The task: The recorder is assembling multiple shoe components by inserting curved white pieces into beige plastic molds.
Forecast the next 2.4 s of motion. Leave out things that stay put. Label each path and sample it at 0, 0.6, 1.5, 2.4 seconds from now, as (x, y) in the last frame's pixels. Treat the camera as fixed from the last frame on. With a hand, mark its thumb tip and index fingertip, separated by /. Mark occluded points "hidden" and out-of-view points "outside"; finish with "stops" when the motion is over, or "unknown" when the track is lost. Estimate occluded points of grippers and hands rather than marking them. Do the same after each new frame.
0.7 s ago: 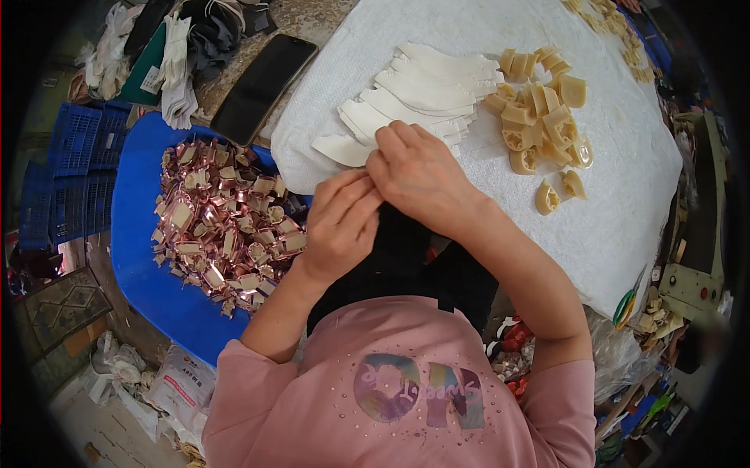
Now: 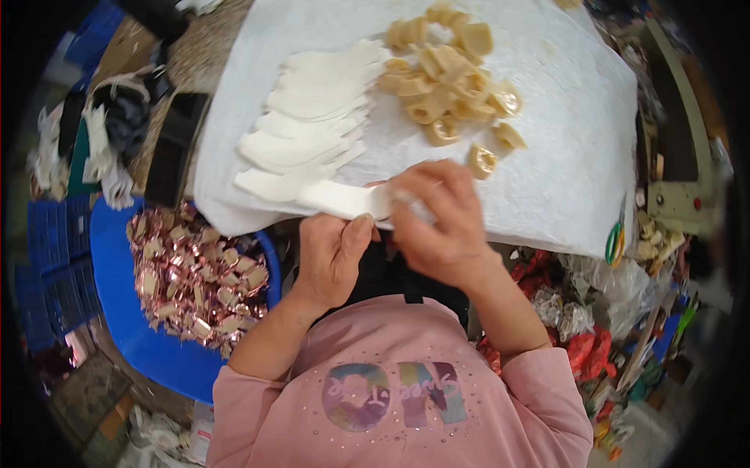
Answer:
curved white strip: (349, 200) (378, 185) (381, 204) (386, 209)
beige plastic heel mold: (482, 160) (476, 169) (429, 230) (407, 211)
left hand: (360, 211)/(368, 205) (365, 185)/(382, 163) (381, 215)/(411, 195) (379, 211)/(382, 201)
right hand: (408, 206)/(411, 196) (466, 186)/(476, 160) (425, 226)/(446, 215) (426, 231)/(420, 219)

